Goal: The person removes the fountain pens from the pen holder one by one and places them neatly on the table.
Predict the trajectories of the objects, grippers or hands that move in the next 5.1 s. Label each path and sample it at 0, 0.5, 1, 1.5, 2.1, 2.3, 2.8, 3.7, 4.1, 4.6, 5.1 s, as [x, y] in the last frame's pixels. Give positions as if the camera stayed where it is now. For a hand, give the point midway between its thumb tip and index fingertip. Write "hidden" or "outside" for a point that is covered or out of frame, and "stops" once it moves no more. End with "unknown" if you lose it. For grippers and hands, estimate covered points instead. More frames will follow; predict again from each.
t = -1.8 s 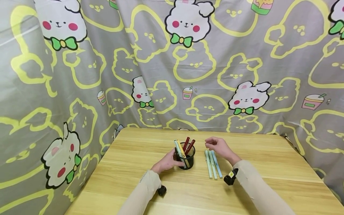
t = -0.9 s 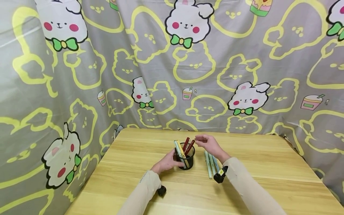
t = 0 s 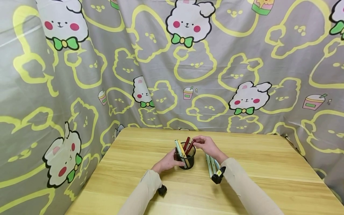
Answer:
dark red fountain pen: [189, 149] [190, 148] [192, 147] [195, 144] [201, 141] [203, 140] [213, 142] [228, 154] [230, 160] [228, 163] [227, 164]
right hand: [194, 143] [195, 141] [197, 138] [203, 133] [211, 129] [214, 128] [222, 129] [230, 139] [231, 145] [229, 149] [227, 151]

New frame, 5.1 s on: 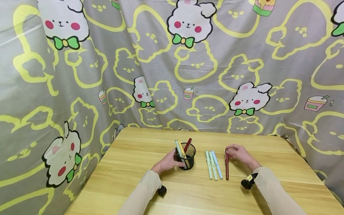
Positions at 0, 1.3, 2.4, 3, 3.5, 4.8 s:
right hand: [228, 152] [222, 152] [223, 152] [216, 147] [206, 142] [193, 139]

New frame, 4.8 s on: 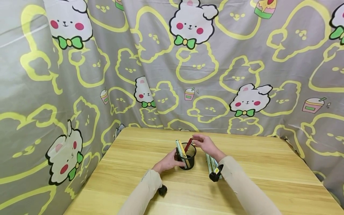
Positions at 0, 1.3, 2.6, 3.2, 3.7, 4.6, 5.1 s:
dark red fountain pen: [187, 147] [188, 148] [194, 146] [197, 142] [202, 140] [219, 148] [227, 155]
right hand: [194, 139] [192, 142] [198, 136] [204, 131] [211, 127] [225, 134] [231, 139]

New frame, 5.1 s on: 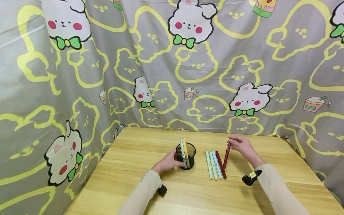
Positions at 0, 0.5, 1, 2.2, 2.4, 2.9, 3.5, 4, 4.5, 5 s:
dark red fountain pen: [227, 155] [232, 162] [231, 164] [226, 165] [226, 165] [224, 164] [224, 164] [224, 164] [224, 164] hidden
right hand: [231, 139] [233, 145] [231, 148] [223, 151] [223, 152] [224, 152] [223, 148] [211, 143] [197, 141] [189, 140]

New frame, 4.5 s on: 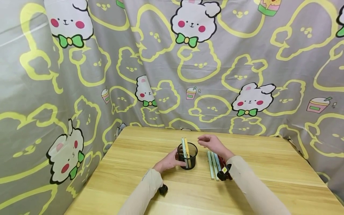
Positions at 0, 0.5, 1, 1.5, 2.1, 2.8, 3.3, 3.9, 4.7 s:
yellow fountain pen: [187, 149] [187, 149] [187, 149] [187, 149] [187, 149] [187, 149] [189, 150] [191, 150] [196, 144]
right hand: [198, 141] [191, 140] [188, 139] [187, 139] [186, 140] [185, 140] [188, 141] [191, 141] [200, 131]

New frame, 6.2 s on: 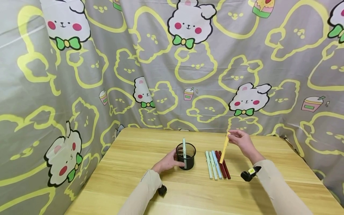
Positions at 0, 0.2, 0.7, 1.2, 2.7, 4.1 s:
yellow fountain pen: [224, 149] [230, 152] [237, 159] [238, 163] [229, 164] [228, 165]
right hand: [229, 134] [232, 137] [238, 143] [239, 147] [228, 151] [223, 145]

